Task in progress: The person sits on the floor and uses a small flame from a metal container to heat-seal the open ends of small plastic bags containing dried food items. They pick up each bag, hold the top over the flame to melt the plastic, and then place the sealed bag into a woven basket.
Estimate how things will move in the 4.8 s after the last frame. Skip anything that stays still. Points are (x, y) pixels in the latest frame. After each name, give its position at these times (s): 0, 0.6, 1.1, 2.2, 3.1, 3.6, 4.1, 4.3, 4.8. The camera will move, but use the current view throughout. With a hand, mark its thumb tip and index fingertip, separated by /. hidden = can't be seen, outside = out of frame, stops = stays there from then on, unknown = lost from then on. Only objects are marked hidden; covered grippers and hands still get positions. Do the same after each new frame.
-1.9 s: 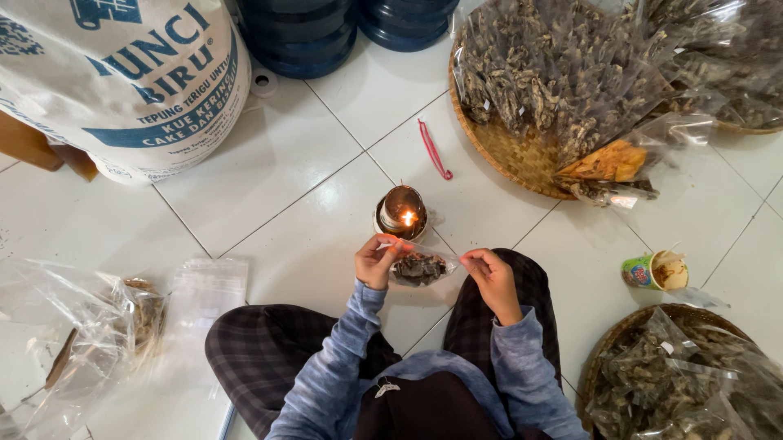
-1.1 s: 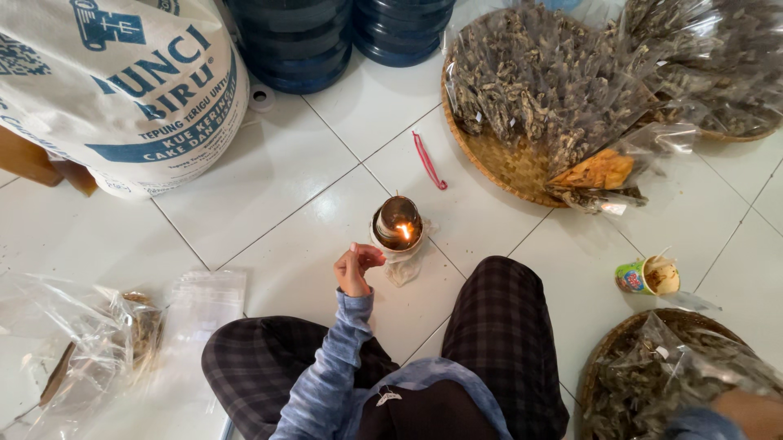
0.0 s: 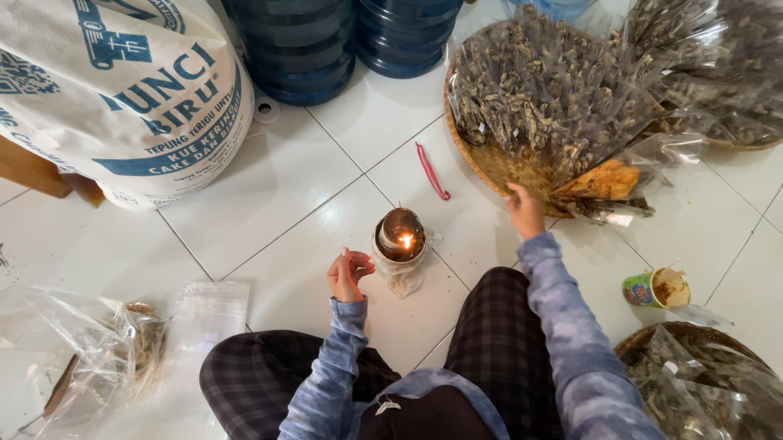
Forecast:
woven tray of bagged dried food with an orange packet: (551, 116) (546, 124) (521, 149) (509, 158) stops
small clear bag of dried food: hidden hidden hidden (515, 191) (460, 309) (425, 305) (426, 302) (420, 302) (412, 305)
left hand: (342, 251)/(361, 258) (343, 247)/(360, 254) (342, 246)/(358, 253) (397, 277)/(394, 282) (438, 343)/(444, 304) (418, 323)/(419, 279) (419, 323)/(420, 279) (428, 324)/(422, 278) (430, 320)/(417, 274)
right hand: (508, 194)/(512, 180) (467, 199)/(482, 171) (456, 246)/(460, 209) (553, 177)/(552, 177) (518, 290)/(509, 283) (423, 334)/(433, 276) (425, 320)/(428, 285) (431, 300)/(432, 280) (433, 291)/(439, 270)

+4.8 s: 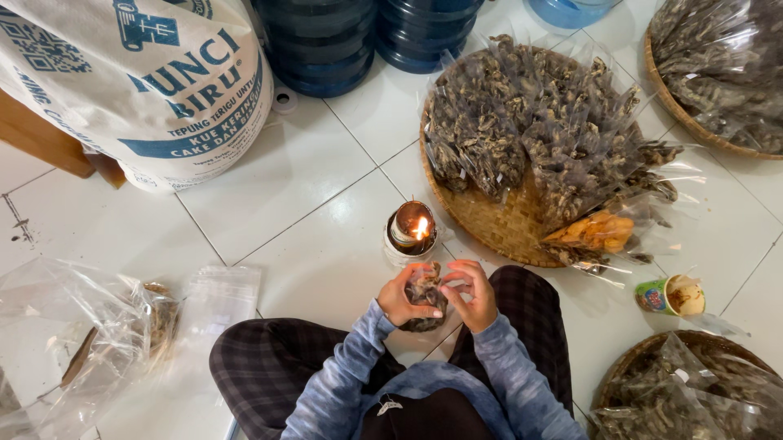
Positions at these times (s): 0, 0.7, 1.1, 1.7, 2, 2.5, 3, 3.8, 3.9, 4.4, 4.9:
left hand: (440, 315)/(429, 268) (443, 329)/(439, 288) (443, 324)/(441, 286) (428, 322)/(432, 282) (431, 324)/(432, 286) (441, 322)/(440, 285) (441, 313)/(436, 286) (431, 299)/(421, 278) (431, 301)/(421, 279) (426, 292)/(415, 286) (424, 293)/(415, 282)
right hand: (445, 286)/(452, 266) (438, 298)/(430, 287) (450, 298)/(446, 289) (443, 318)/(440, 292) (444, 318)/(440, 295) (442, 306)/(437, 287) (452, 282)/(449, 277) (440, 291)/(444, 286) (439, 295)/(445, 288) (442, 293)/(447, 289) (441, 288)/(445, 285)

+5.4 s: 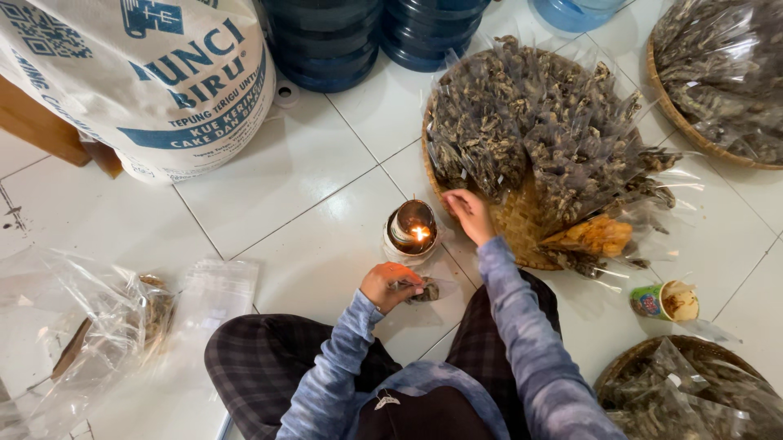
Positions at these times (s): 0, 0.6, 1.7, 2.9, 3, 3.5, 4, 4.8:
small clear bag of dried food: (421, 291) (421, 288) (421, 288) (421, 289) (421, 289) (421, 290) (425, 300) (453, 353)
thin wooden stick: (415, 199) (414, 199) (445, 209) (458, 212) (457, 212) (457, 211) (453, 216) (437, 221)
left hand: (421, 292)/(418, 284) (421, 290)/(418, 284) (422, 289)/(418, 283) (423, 291)/(418, 284) (423, 291)/(418, 284) (422, 292)/(418, 285) (427, 304)/(425, 298) (442, 359)/(440, 356)
right hand: (449, 197)/(443, 193) (422, 197)/(421, 194) (490, 185)/(487, 186) (503, 190)/(502, 190) (505, 192)/(503, 191) (507, 194)/(506, 194) (498, 195)/(497, 194) (451, 217)/(454, 212)

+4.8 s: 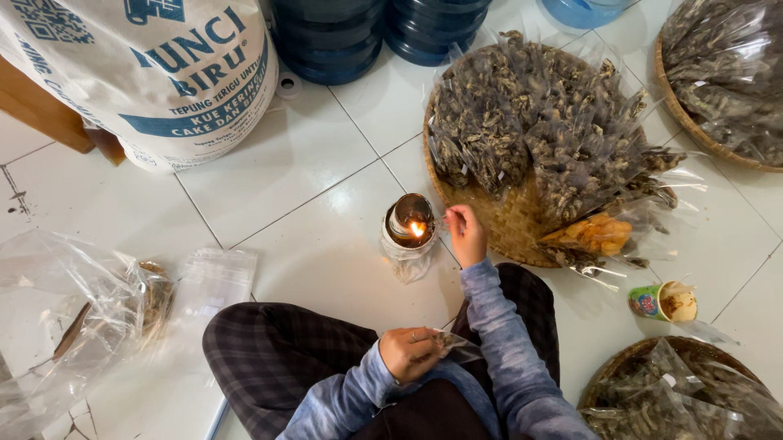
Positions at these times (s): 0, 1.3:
small clear bag of dried food: (450, 347) (416, 325)
left hand: (440, 352)/(437, 350) (409, 299)/(411, 302)
right hand: (454, 211)/(457, 206) (442, 286)/(423, 300)

